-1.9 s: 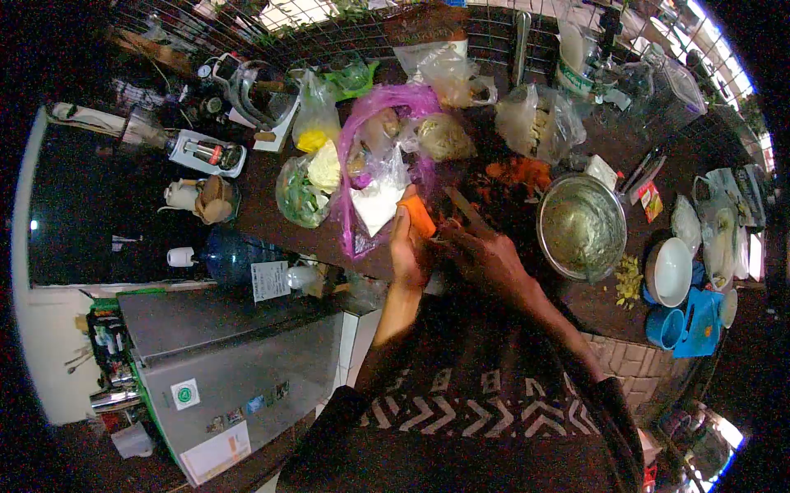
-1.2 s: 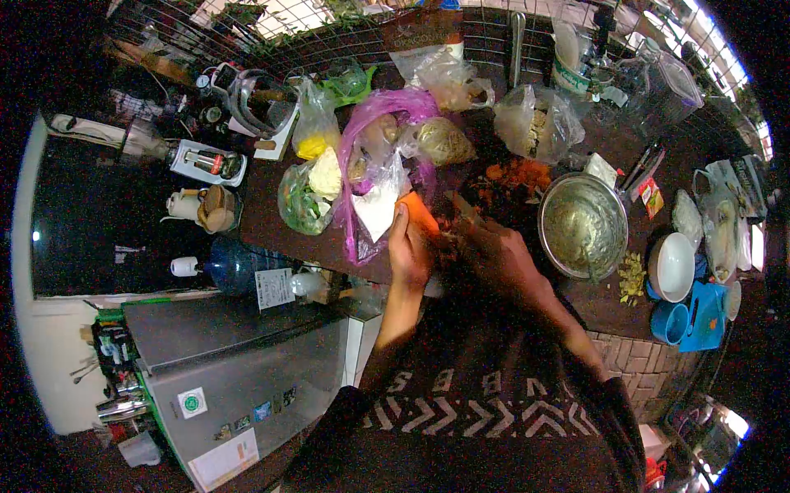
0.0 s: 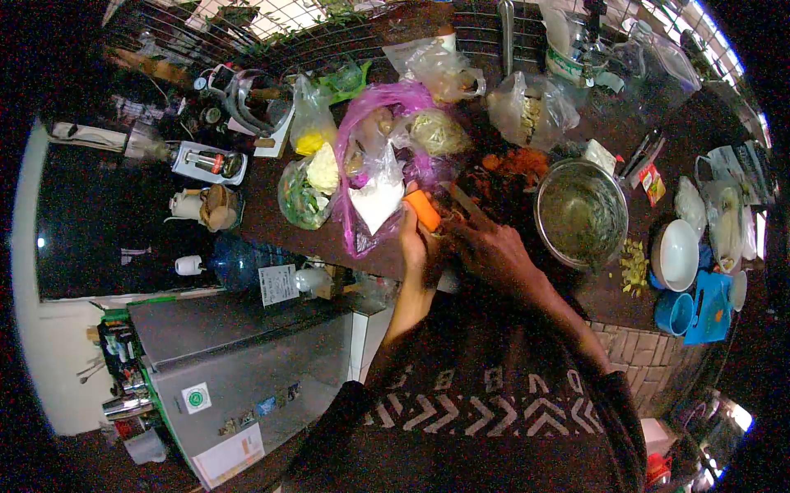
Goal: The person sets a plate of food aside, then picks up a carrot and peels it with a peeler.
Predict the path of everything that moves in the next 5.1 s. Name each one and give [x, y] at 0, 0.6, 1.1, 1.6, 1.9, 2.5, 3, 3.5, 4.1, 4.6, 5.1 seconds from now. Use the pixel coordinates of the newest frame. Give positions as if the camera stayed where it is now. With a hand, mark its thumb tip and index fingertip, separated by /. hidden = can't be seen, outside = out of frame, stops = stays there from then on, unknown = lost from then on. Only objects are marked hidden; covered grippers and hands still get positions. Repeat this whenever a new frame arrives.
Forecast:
orange carrot: [423, 211] [403, 210] [411, 208] [410, 214] [423, 215] [423, 203] [432, 193] [432, 191] [438, 193] stops
Y-shaped vegetable peeler: [457, 224] [456, 222] [449, 225] [454, 222] [471, 216] [476, 213] [479, 208] [485, 199] [481, 205] stops
left hand: [403, 203]/[419, 186] [376, 200]/[393, 187] [384, 200]/[402, 183] [418, 202]/[412, 190] [447, 215]/[436, 205] [444, 196]/[433, 194] [441, 192]/[435, 184] [440, 195]/[437, 182] [466, 192]/[457, 195] [462, 191]/[458, 191] [452, 193]/[455, 190]
right hand: [470, 248]/[458, 231] [474, 241]/[469, 228] [453, 244]/[448, 217] [459, 239]/[457, 210] [471, 240]/[471, 201] [479, 233]/[483, 192] [483, 223]/[485, 184] [485, 222]/[492, 182] [481, 222]/[485, 185] [479, 225]/[486, 188] [480, 234]/[480, 195]

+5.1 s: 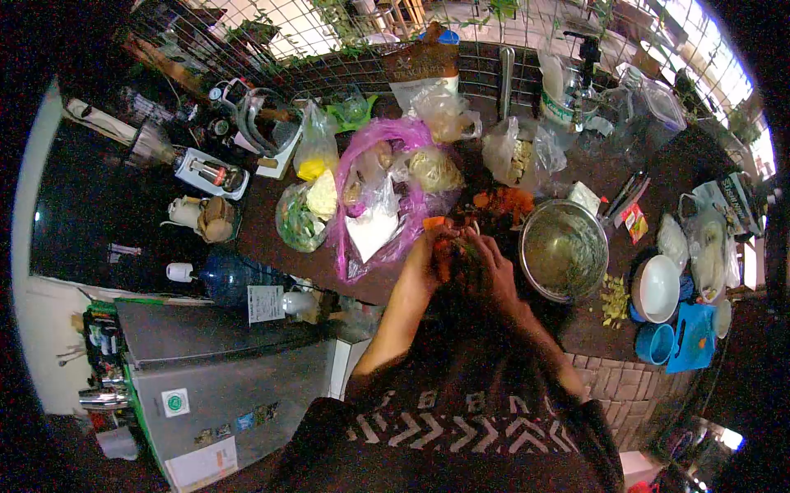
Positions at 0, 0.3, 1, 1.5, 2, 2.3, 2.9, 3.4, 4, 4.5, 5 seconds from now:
orange carrot: [434, 226] [440, 228] [435, 227] [434, 229] [429, 222] [424, 230] [419, 218] [402, 223] [392, 225] stops
Y-shaped vegetable peeler: [465, 243] [470, 240] [471, 236] [471, 238] [472, 242] [474, 245] [450, 257] [450, 262] [436, 252] [434, 250] [437, 256]
left hand: [444, 227]/[447, 225] [454, 231]/[462, 232] [459, 228]/[454, 221] [459, 225]/[446, 217] [452, 219]/[443, 212] [419, 206]/[432, 209] [395, 203]/[419, 193] [378, 211]/[399, 187] [355, 212]/[377, 182] [357, 202]/[380, 174] [356, 212]/[386, 178]
right hand: [466, 268]/[469, 231] [463, 266]/[477, 226] [479, 238]/[470, 219] [484, 236]/[471, 220] [486, 243]/[480, 222] [474, 250]/[488, 217] [449, 271]/[449, 230] [453, 276]/[452, 232] [439, 271]/[440, 225] [432, 263]/[435, 219] [433, 270]/[440, 226]

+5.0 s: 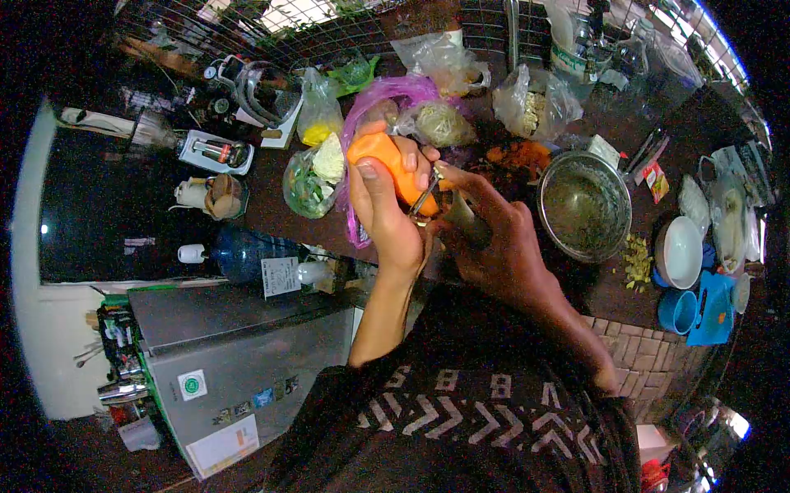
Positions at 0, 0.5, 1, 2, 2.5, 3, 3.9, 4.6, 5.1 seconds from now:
orange carrot: [394, 169] [385, 176] [365, 176] [379, 169] [381, 172] [390, 162] [389, 169] stops
left hand: [352, 158]/[386, 122] [338, 164]/[373, 128] [308, 170]/[343, 121] [331, 163]/[366, 119] [330, 168]/[362, 125] [352, 148]/[385, 112] [361, 143]/[381, 126] [368, 145]/[386, 127] [365, 148]/[382, 127]

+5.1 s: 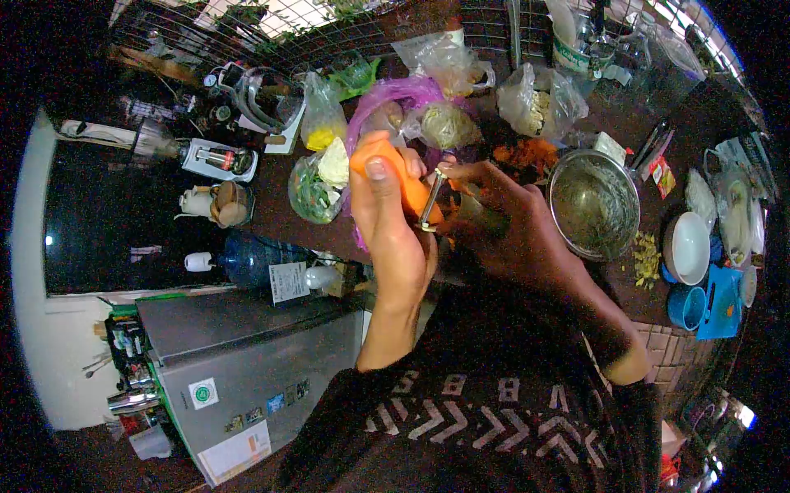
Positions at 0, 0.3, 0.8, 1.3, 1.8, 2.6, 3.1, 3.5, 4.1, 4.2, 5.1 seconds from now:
orange carrot: [399, 180] [394, 179] [395, 180] [401, 173] [408, 179] [403, 183] [410, 185] [395, 184] [405, 189] [425, 185] [440, 225]
Y-shaped vegetable peeler: [459, 208] [455, 210] [457, 209] [462, 203] [464, 190] [484, 189] [470, 198] [461, 209] [486, 195] stops
left hand: [374, 156]/[390, 132] [365, 167]/[381, 133] [374, 177]/[385, 138] [373, 157]/[398, 130] [365, 151]/[400, 131] [361, 144]/[400, 126] [364, 153]/[400, 130] [374, 176]/[379, 141] [415, 166]/[410, 158] [465, 182]/[440, 164] [428, 184]/[440, 191]
right hand: [461, 225]/[458, 180] [445, 229]/[450, 185] [441, 228]/[444, 186] [466, 215]/[464, 174] [460, 213]/[456, 170] [482, 202]/[477, 157] [445, 226]/[450, 183] [454, 221]/[451, 195] [477, 209]/[488, 186] [484, 213]/[496, 190] [498, 198]/[484, 196]

